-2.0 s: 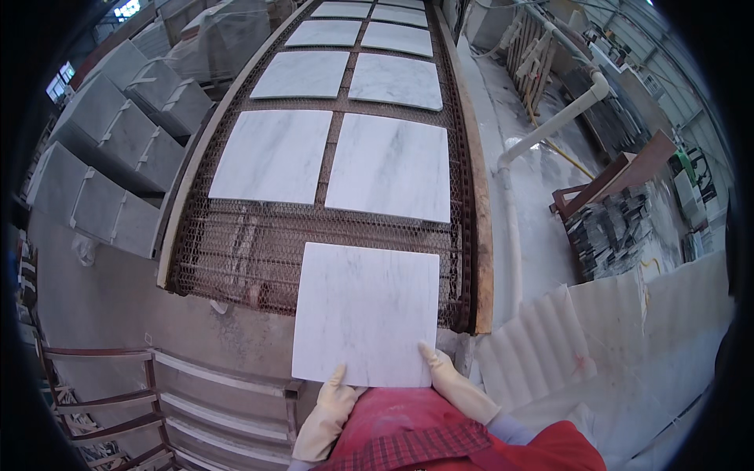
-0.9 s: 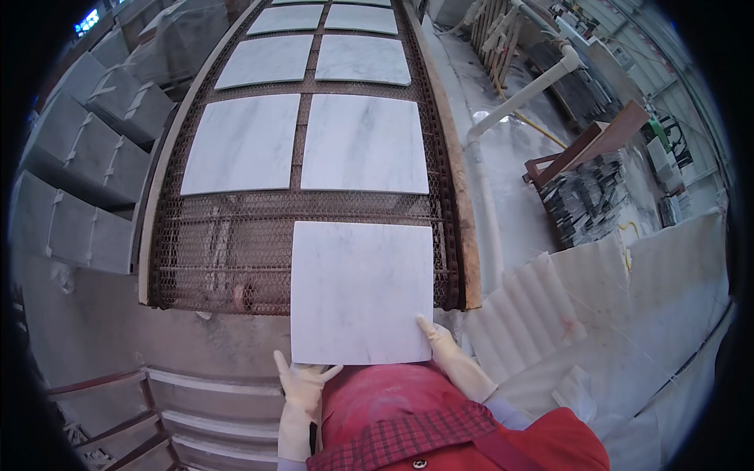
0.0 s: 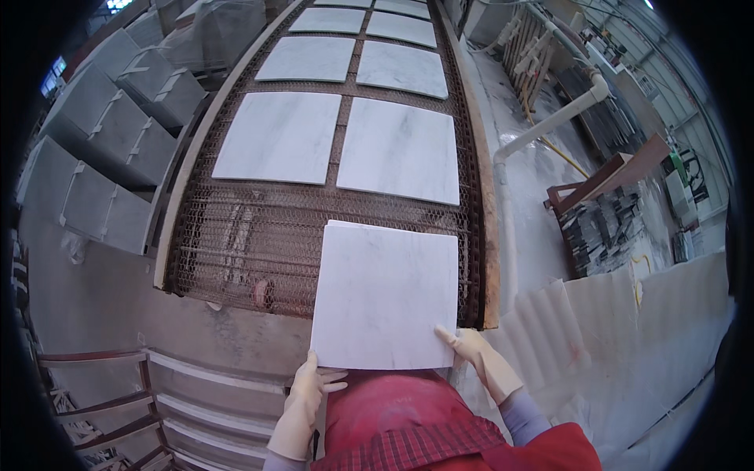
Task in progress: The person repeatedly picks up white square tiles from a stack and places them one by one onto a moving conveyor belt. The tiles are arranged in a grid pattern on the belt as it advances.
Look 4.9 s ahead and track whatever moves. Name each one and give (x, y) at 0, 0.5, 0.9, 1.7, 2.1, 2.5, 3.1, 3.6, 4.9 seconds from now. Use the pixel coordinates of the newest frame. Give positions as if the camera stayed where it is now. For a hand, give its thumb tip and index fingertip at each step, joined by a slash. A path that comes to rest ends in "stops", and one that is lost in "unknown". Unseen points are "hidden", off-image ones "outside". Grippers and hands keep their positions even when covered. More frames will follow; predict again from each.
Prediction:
white square marble tile: (386, 296) (390, 297) (378, 306) (241, 281) (249, 275) (256, 270) (250, 257) stops
left hand: (312, 350)/(330, 353) (310, 349)/(336, 343) (364, 362)/(364, 350) (205, 305)/(218, 291) (216, 309)/(229, 298) (225, 317)/(234, 309) (312, 328)/(328, 324) (315, 330)/(330, 325) (302, 315)/(317, 317)
right hand: (438, 330)/(444, 344) (452, 329)/(443, 340) (434, 357)/(421, 352) (285, 314)/(289, 330) (387, 329)/(374, 338) (429, 336)/(415, 341) (452, 338)/(444, 351) (447, 329)/(434, 336) (452, 335)/(437, 342)

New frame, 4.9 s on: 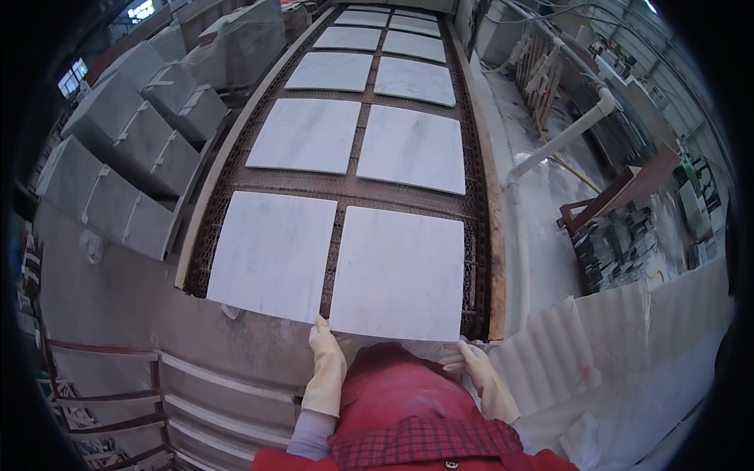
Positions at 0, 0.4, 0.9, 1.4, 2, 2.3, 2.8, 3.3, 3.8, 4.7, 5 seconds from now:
white square marble tile: (398, 273) (402, 271) (404, 270) (395, 255) stops
left hand: (316, 316)/(330, 320) (320, 316)/(337, 327) (319, 312)/(335, 321) (339, 409)/(352, 410) outside outside outside outside unknown
right hand: (463, 341)/(448, 349) (448, 332)/(431, 341) (447, 330)/(431, 341) (452, 348)/(441, 356) (341, 412)/(347, 413) (287, 447)/(299, 444) outside outside outside outside outside

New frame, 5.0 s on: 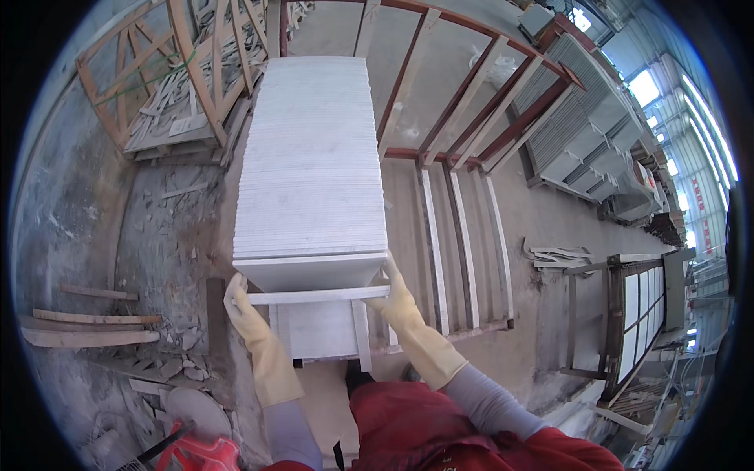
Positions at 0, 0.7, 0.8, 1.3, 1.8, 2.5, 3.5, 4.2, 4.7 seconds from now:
pair of white square marble tiles: (312, 297) (319, 335) (332, 336) (486, 381) (550, 387) (588, 369) (614, 355) (605, 363) (609, 363)
left hand: (236, 287)/(239, 275) (245, 333)/(250, 338) (259, 338)/(269, 340) (403, 340)/(403, 341) (550, 346)/(547, 351) (602, 329)/(600, 333) (622, 321)/(619, 325) (616, 318)/(609, 320) (625, 315)/(620, 320)
right hand: (359, 295)/(384, 254) (367, 320)/(358, 310) (379, 327)/(372, 316) (497, 379)/(493, 378) (552, 406)/(554, 401) (579, 394)/(579, 393) (607, 379)/(611, 376) (609, 378)/(609, 374) (612, 374)/(610, 371)

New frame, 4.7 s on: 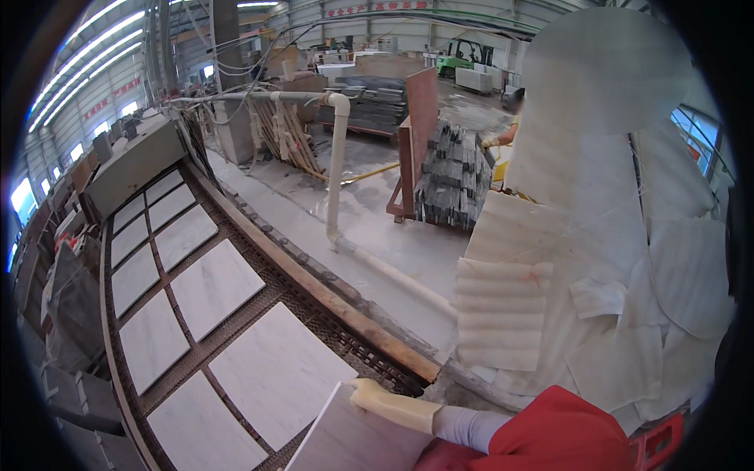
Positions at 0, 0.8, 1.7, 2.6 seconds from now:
pair of white square marble tiles: (356, 442) (355, 443) (348, 440) (370, 450)
right hand: (357, 402)/(343, 389) (371, 394)/(366, 377) (416, 425)/(409, 429) (435, 429)/(433, 431)

